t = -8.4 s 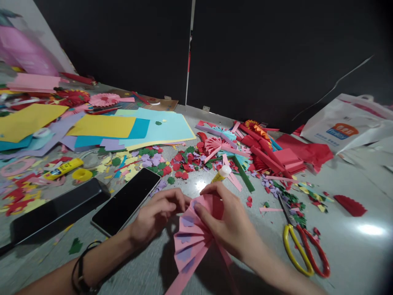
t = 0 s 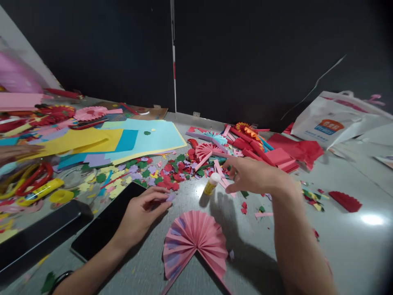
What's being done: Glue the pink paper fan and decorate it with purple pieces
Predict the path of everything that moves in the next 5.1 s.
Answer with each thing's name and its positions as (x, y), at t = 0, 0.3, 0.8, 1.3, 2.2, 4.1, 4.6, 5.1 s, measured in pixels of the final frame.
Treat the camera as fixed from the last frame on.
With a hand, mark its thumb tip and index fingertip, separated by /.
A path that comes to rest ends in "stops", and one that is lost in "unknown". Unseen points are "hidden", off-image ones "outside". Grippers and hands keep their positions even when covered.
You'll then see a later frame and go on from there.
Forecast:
yellow glue stick with white tip: (211, 184) (209, 183) (199, 208) (195, 219) (194, 217) (177, 282) (174, 283) (167, 289)
purple paper flower cutout: (171, 197) (171, 199) (169, 201) (176, 212) (178, 211) hidden hidden hidden
left hand: (171, 203)/(172, 202) (169, 204)/(169, 208) (170, 203)/(168, 204) (175, 214)/(176, 219) (176, 218)/(183, 215) outside/(179, 271) unknown
right hand: (227, 187)/(224, 172) (210, 193)/(205, 187) (201, 221)/(221, 220) (192, 231)/(216, 228) (191, 227)/(211, 225) (182, 273)/(184, 272) (175, 280)/(179, 269) (184, 291)/(183, 267)

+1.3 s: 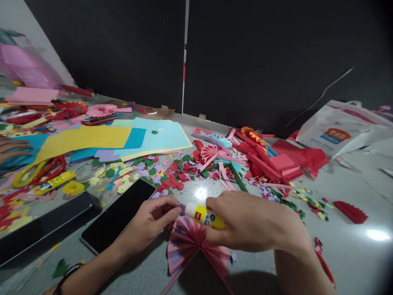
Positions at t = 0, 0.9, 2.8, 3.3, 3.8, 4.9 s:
yellow glue stick with white tip: (204, 216) (202, 213) (183, 275) (180, 276) (176, 281) (176, 277)
purple paper flower cutout: (182, 209) (184, 209) hidden hidden hidden (158, 292)
left hand: (182, 211)/(182, 216) (182, 215)/(188, 213) outside/(185, 265) unknown
right hand: (200, 228)/(222, 227) (198, 224)/(217, 224) (186, 269)/(188, 269) (179, 275)/(183, 265) (189, 285)/(187, 262) (186, 273)/(188, 261)

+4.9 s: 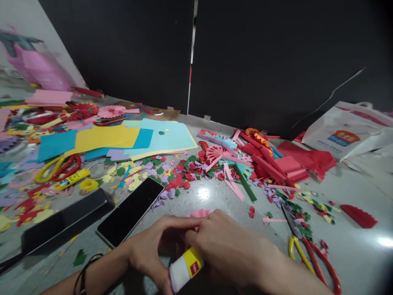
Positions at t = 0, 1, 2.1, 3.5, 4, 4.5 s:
yellow glue stick with white tip: (187, 268) (190, 268) (187, 267) (184, 257) (187, 255) (185, 250)
purple paper flower cutout: (171, 280) (174, 279) (173, 277) (168, 262) hidden hidden
left hand: outside/(200, 224) outside/(203, 227) outside/(201, 226) outside/(187, 221) unknown
right hand: (195, 266)/(196, 255) (207, 267)/(191, 253) (195, 257)/(196, 255) (188, 263)/(190, 246) (190, 268)/(197, 254) (191, 262)/(193, 247)

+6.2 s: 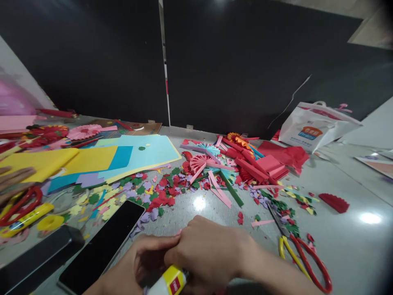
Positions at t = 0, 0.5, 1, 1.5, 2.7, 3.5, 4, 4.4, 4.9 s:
pink pleated paper fan: (195, 261) (195, 261) (195, 261) (195, 261) (195, 261) (195, 261) (198, 272) (183, 269) (184, 261)
yellow glue stick with white tip: (170, 283) (208, 180) (190, 191) (189, 186) stops
purple paper flower cutout: (140, 276) (134, 261) (129, 248) (138, 241) (116, 245) (136, 240) (149, 238) (157, 241) (166, 245)
right hand: outside/(182, 278) (185, 196)/(193, 198) (181, 192)/(189, 198) (181, 195)/(187, 191) (229, 193)/(274, 225) (211, 210)/(226, 220) (193, 237)/(196, 239) (177, 234)/(181, 233) (168, 228)/(179, 230)

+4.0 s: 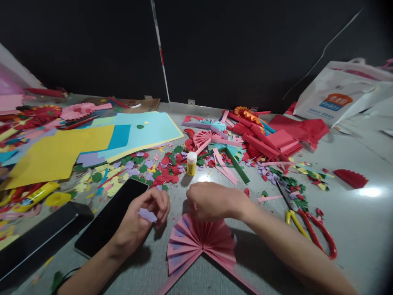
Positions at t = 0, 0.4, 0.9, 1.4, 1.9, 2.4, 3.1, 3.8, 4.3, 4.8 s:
pink pleated paper fan: (201, 241) (187, 241) (187, 234) (182, 231) (182, 231) (181, 230) (174, 234) (173, 236) (172, 239) (173, 239)
purple paper flower cutout: (147, 215) (157, 217) (167, 220) (166, 209) (164, 209) (163, 205) (165, 206) (165, 207) (162, 212) (164, 212)
left hand: (147, 220)/(161, 211) (175, 224)/(176, 192) (175, 218)/(175, 213) (173, 211)/(177, 208) (169, 212)/(169, 220) (168, 208)/(169, 218) (166, 207)/(164, 222) (165, 208)/(157, 226) (163, 207)/(161, 228) (164, 214)/(157, 233)
right hand: (196, 212)/(199, 214) (178, 210)/(182, 210) (168, 204)/(180, 206) (168, 198)/(176, 200) (164, 199)/(178, 203) (164, 198)/(175, 205) (174, 211)/(179, 212) (174, 209)/(179, 214) (168, 212)/(167, 215) (174, 212)/(172, 216)

